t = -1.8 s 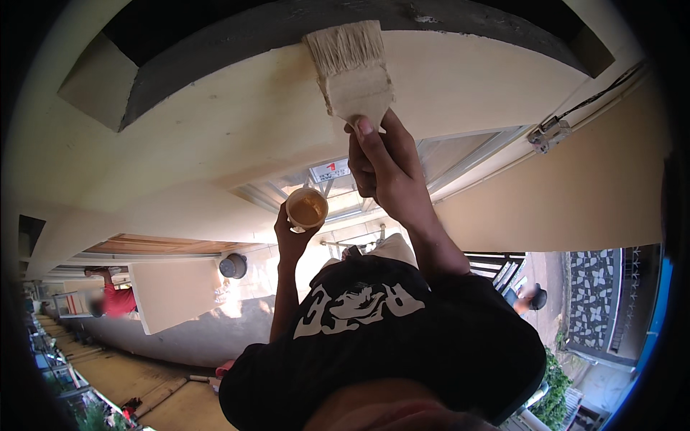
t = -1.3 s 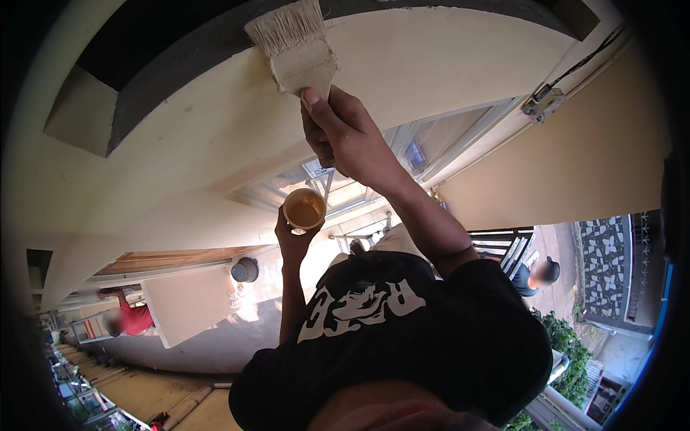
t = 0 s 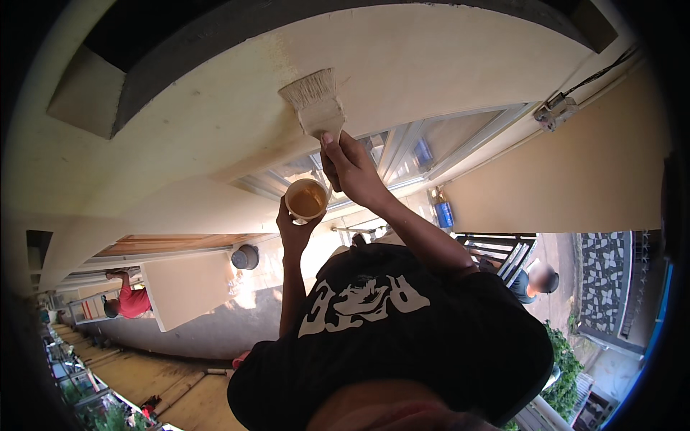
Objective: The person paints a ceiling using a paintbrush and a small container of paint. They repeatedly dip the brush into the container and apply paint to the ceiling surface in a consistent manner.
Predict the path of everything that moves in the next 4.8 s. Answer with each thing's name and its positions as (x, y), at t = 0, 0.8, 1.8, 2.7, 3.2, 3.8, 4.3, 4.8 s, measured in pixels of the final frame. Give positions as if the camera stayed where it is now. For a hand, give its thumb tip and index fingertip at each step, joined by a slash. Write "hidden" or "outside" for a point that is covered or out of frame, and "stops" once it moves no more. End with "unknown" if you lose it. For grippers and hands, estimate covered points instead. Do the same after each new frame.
paintbrush with orange-tipped wooden handle: (325, 124) (311, 126) (402, 126) (381, 157) (446, 126) (524, 124) (511, 130) (456, 128)
small plastic paint cup: (306, 200) (304, 200) (325, 198) (351, 182) (356, 181) (375, 173) stops
left hand: (324, 211)/(299, 189) (324, 210)/(297, 189) (342, 213)/(322, 187) (364, 202)/(351, 172) (368, 202)/(357, 171) (386, 193)/(377, 161) stops
right hand: (327, 136)/(323, 153) (315, 141)/(310, 158) (396, 142)/(405, 149) (384, 163)/(395, 167) (439, 132)/(444, 142) (523, 123)/(519, 132) (511, 131)/(508, 141) (460, 127)/(447, 148)

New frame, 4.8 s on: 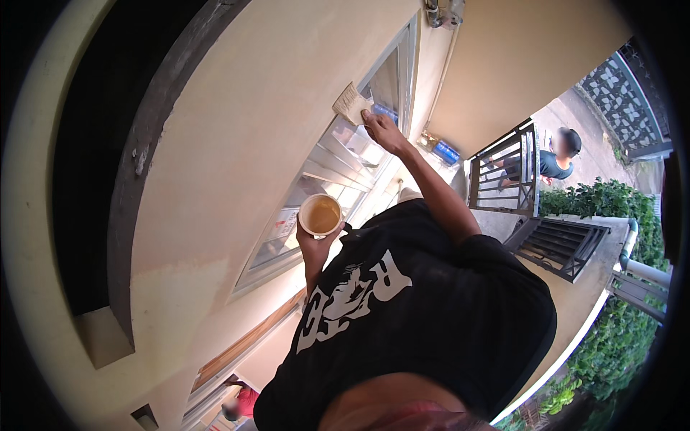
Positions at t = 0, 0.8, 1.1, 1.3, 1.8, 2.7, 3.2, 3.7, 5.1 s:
paintbrush with orange-tipped wooden handle: (361, 112) (357, 115) (366, 133) (345, 120) (358, 99) (382, 83) (397, 84) (417, 63) (312, 213)
small plastic paint cup: (320, 214) (315, 211) (317, 208) (317, 211) (328, 206) (331, 201) (325, 205) (324, 203) (329, 215)
left hand: (342, 224)/(316, 205) (339, 219)/(312, 202) (340, 217)/(313, 199) (340, 218)/(314, 201) (350, 216)/(324, 196) (353, 210)/(327, 191) (348, 215)/(321, 195) (346, 213)/(318, 194) (348, 220)/(317, 204)
right hand: (362, 110)/(370, 135) (361, 114)/(370, 136) (368, 131)/(378, 152) (351, 120)/(360, 142) (359, 100)/(369, 123) (385, 79)/(390, 103) (398, 81)/(399, 100) (418, 62)/(418, 87) (316, 216)/(294, 199)

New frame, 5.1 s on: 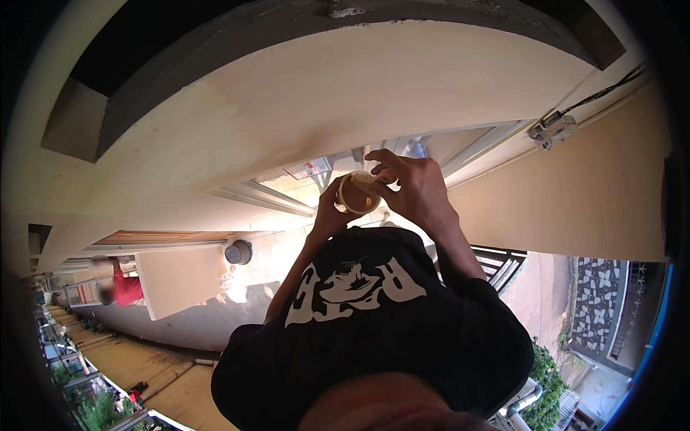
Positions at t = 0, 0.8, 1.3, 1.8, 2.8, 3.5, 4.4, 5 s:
paintbrush with orange-tipped wooden handle: (373, 181) (349, 167) (383, 168) (443, 176) (483, 185) (593, 130) (591, 105) (534, 98)
small plastic paint cup: (358, 193) (347, 172) (365, 172) (403, 181) (441, 177) (431, 164) (388, 175) (392, 180)
left hand: (370, 209)/(356, 177) (367, 185)/(343, 152) (379, 194)/(363, 154) (407, 204)/(401, 162) (438, 201)/(441, 163) (432, 191)/(435, 150) (396, 201)/(392, 164) (399, 207)/(395, 168)
right hand: (373, 185)/(372, 159) (350, 167)/(357, 147) (384, 172)/(401, 158) (433, 179)/(441, 169) (472, 189)/(490, 181) (587, 118)/(596, 132) (585, 93)/(593, 95) (521, 89)/(536, 85)

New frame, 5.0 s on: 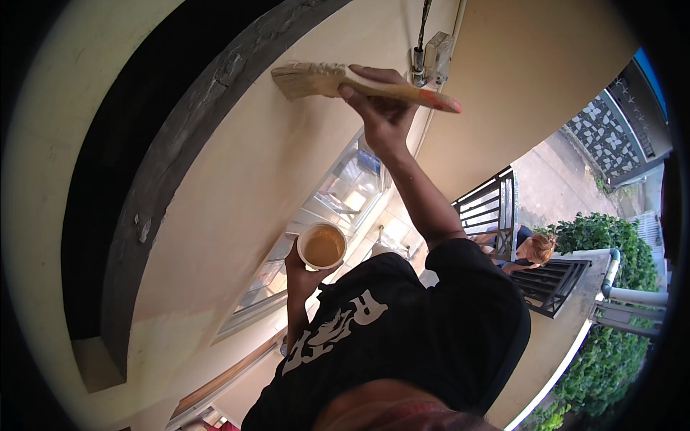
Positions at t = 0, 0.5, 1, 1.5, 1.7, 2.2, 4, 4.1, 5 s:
paintbrush with orange-tipped wooden handle: (361, 84) (361, 77) (422, 41) (348, 81) (390, 58) (320, 103) (348, 103) (337, 124) (208, 244)
small plastic paint cup: (321, 247) (310, 262) (315, 258) (311, 260) (308, 265) (300, 266) (295, 270) (296, 269) (270, 306)
left hand: (343, 263)/(317, 234) (333, 276)/(307, 251) (335, 273)/(310, 247) (332, 274)/(305, 248) (330, 279)/(302, 254) (322, 280)/(295, 255) (319, 283)/(289, 261) (320, 281)/(289, 259) (294, 313)/(260, 300)
right hand: (341, 92)/(352, 70) (340, 73)/(356, 60) (402, 33)/(420, 25) (330, 86)/(346, 63) (360, 58)/(376, 46) (301, 110)/(318, 85) (331, 87)/(345, 77) (319, 112)/(332, 102) (203, 253)/(202, 237)

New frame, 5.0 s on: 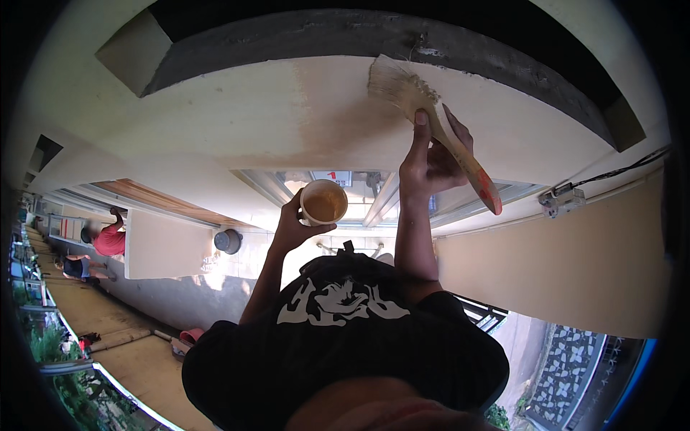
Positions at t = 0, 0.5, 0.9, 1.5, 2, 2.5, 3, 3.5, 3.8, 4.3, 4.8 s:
paintbrush with orange-tipped wooden handle: (433, 119) (476, 127) (410, 113) (589, 190) (393, 191) (347, 209) (313, 176) (306, 178) (307, 181) (316, 182) (325, 196)
small plastic paint cup: (323, 203) (319, 204) (320, 200) (319, 204) (343, 200) (336, 197) (314, 185) stops
left hand: (335, 228)/(320, 189) (328, 226)/(318, 189) (327, 225)/(322, 187) (325, 229)/(324, 194) (348, 226)/(345, 185) (344, 220)/(335, 183) (328, 201)/(309, 166) (326, 199)/(305, 163) (328, 202)/(306, 165) (330, 209)/(312, 169) (330, 212)/(314, 172)
right hand: (415, 116)/(442, 111) (468, 121)/(494, 122) (396, 118)/(425, 112) (585, 176)/(593, 187) (379, 185)/(388, 178) (341, 217)/(345, 200) (307, 189)/(313, 173) (301, 191)/(307, 177) (304, 191)/(309, 179) (311, 191)/(312, 178) (318, 202)/(320, 187)

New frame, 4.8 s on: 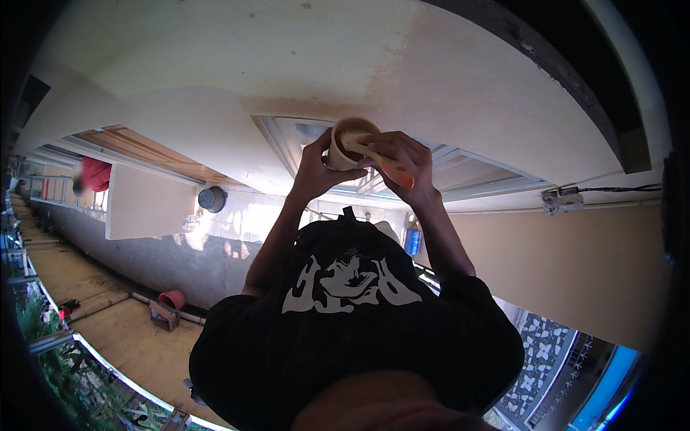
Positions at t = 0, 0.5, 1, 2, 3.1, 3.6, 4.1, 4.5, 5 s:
paintbrush with orange-tipped wooden handle: (373, 155) (390, 152) (389, 149) (442, 108) (404, 98) (426, 78) (369, 142) (391, 125) (376, 152)
small plastic paint cup: (353, 143) (356, 154) (354, 148) (332, 161) (327, 164) (325, 162) (322, 167) (324, 164) (320, 170)
left hand: (367, 174)/(351, 129) (365, 182)/(352, 138) (365, 177)/(350, 133) (344, 184)/(328, 149) (338, 188)/(323, 152) (338, 187)/(325, 151) (333, 192)/(323, 161) (336, 187)/(325, 155) (332, 195)/(319, 162)
right hand: (362, 161)/(371, 145) (383, 161)/(387, 146) (381, 150)/(386, 141) (416, 100)/(438, 101) (392, 103)/(402, 118) (410, 71)/(424, 64) (366, 149)/(369, 152) (376, 124)/(387, 131) (374, 155)/(370, 153)

